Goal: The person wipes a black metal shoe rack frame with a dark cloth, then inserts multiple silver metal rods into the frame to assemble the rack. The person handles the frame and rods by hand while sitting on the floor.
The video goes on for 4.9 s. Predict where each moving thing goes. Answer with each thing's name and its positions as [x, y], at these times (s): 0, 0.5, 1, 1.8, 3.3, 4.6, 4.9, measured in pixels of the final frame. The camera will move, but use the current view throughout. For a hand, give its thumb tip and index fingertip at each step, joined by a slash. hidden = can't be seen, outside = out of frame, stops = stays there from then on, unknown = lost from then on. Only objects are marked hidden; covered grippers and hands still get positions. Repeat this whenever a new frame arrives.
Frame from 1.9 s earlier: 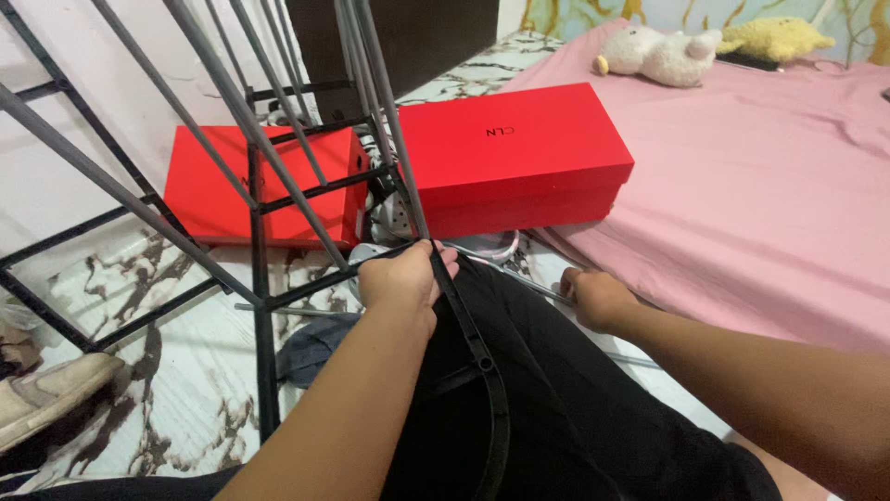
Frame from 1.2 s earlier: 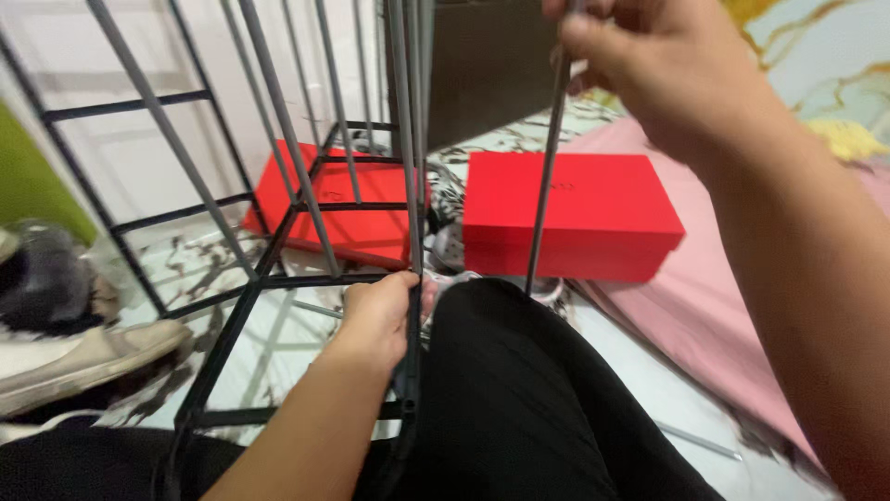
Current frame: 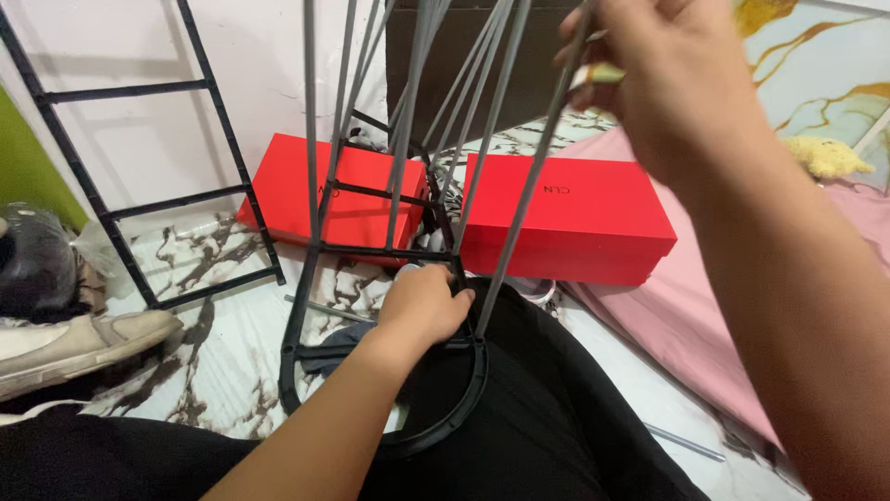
silver metal rod: [538, 164] [522, 147] [550, 142] [496, 145] [553, 174] [538, 148] [530, 149]
silver metal rod: [661, 434] [661, 434] [661, 434] hidden [643, 269] [400, 178] [402, 175]
left hand: [471, 294]/[451, 288] [469, 313]/[444, 317] [468, 348]/[448, 296] [474, 356]/[457, 308] [447, 324]/[429, 300] [350, 312]/[350, 320] [316, 321]/[383, 325]
right hand: outside/[569, 14] [501, 182]/[493, 182] [500, 261]/[493, 253] [471, 292]/[466, 278] [791, 292]/[791, 275] [407, 171]/[404, 180] [407, 192]/[409, 184]

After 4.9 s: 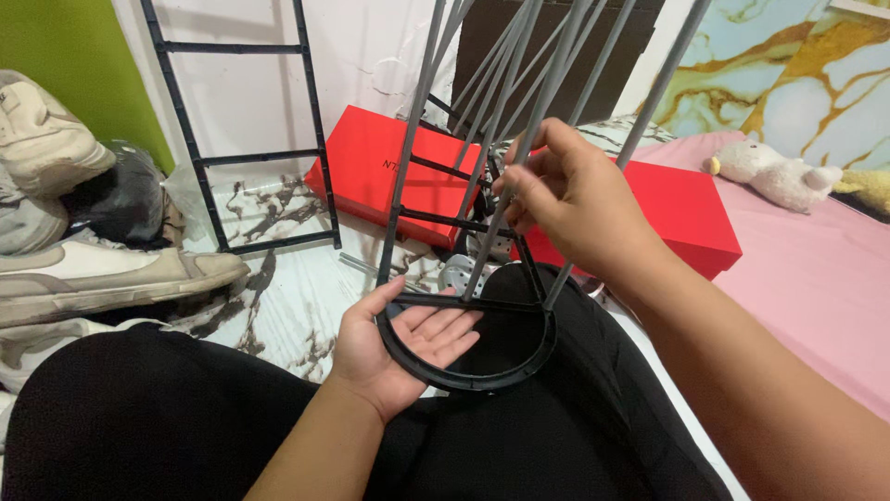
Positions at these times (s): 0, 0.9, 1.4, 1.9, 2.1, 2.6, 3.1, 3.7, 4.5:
black shoe rack frame with rods: [456, 223] [438, 222] [450, 221] [444, 225] [443, 213] [446, 219] stops
silver metal rod: [630, 146] [655, 137] [669, 175] [638, 194] [627, 194] [619, 144] [641, 158] [629, 143] [638, 168]
silver metal rod: [523, 150] [531, 141] [610, 99] [584, 125] [579, 119] [549, 80] [592, 57] [568, 68] [570, 92]
silver metal rod: [367, 269] [367, 269] [363, 262] [299, 182] [339, 118] [397, 94] [407, 82] [415, 66] [388, 66]
left hand: [399, 282]/[454, 298] [373, 246]/[401, 255] [406, 259]/[413, 273] [343, 206]/[341, 189] [359, 147]/[373, 133] [350, 213]/[360, 227] [373, 277]/[392, 278] [372, 284]/[389, 288] [372, 281]/[390, 277]
right hand: [513, 170]/[514, 163] [420, 255]/[429, 269] [375, 269]/[380, 255] [368, 271]/[368, 230] [358, 224]/[369, 189] [413, 58]/[415, 60] outside [426, 35]/[428, 53] [380, 232]/[383, 224]

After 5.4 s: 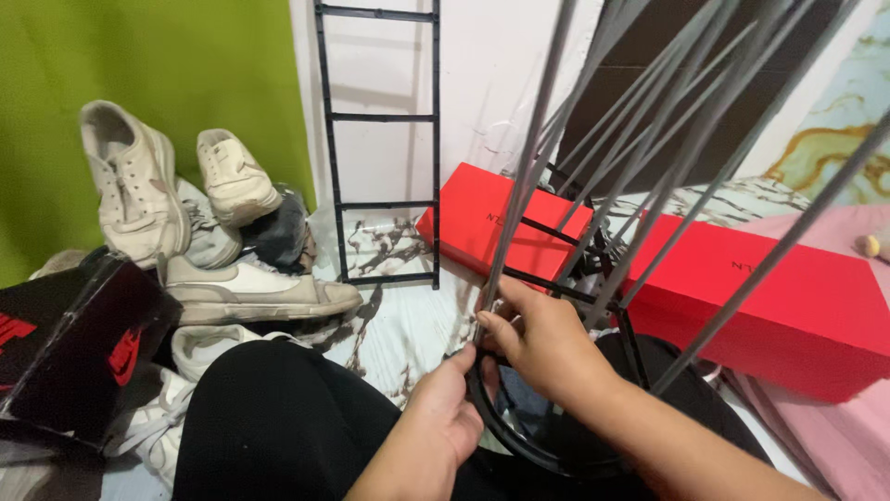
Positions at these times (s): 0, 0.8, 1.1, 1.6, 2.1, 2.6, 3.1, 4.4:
black shoe rack frame with rods: [559, 289] [560, 278] [557, 269] [544, 280] [511, 286] [494, 278] [488, 262] [383, 271]
silver metal rod: [775, 255] [779, 275] [789, 268] [802, 238] [773, 397] [722, 269] [586, 216] [243, 132]
silver metal rod: [667, 181] [701, 170] [717, 167] [686, 156] [700, 326] [589, 178] [459, 125] [204, 79]
silver metal rod: [526, 160] [576, 159] [577, 164] [534, 158] [648, 195] [462, 139] [364, 112] [191, 87]
left hand: [468, 342]/[483, 340] [489, 313]/[501, 326] [480, 298]/[494, 309] [448, 309]/[460, 322] [417, 318]/[432, 299] [392, 304]/[399, 299] [365, 304]/[373, 286] [243, 230]/[219, 257]
right hand: [485, 318]/[482, 305] [493, 309]/[499, 304] [492, 290]/[486, 283] [473, 328]/[472, 314] [579, 472]/[585, 454] [646, 299]/[625, 321] [588, 264]/[560, 286] [449, 292]/[451, 304]

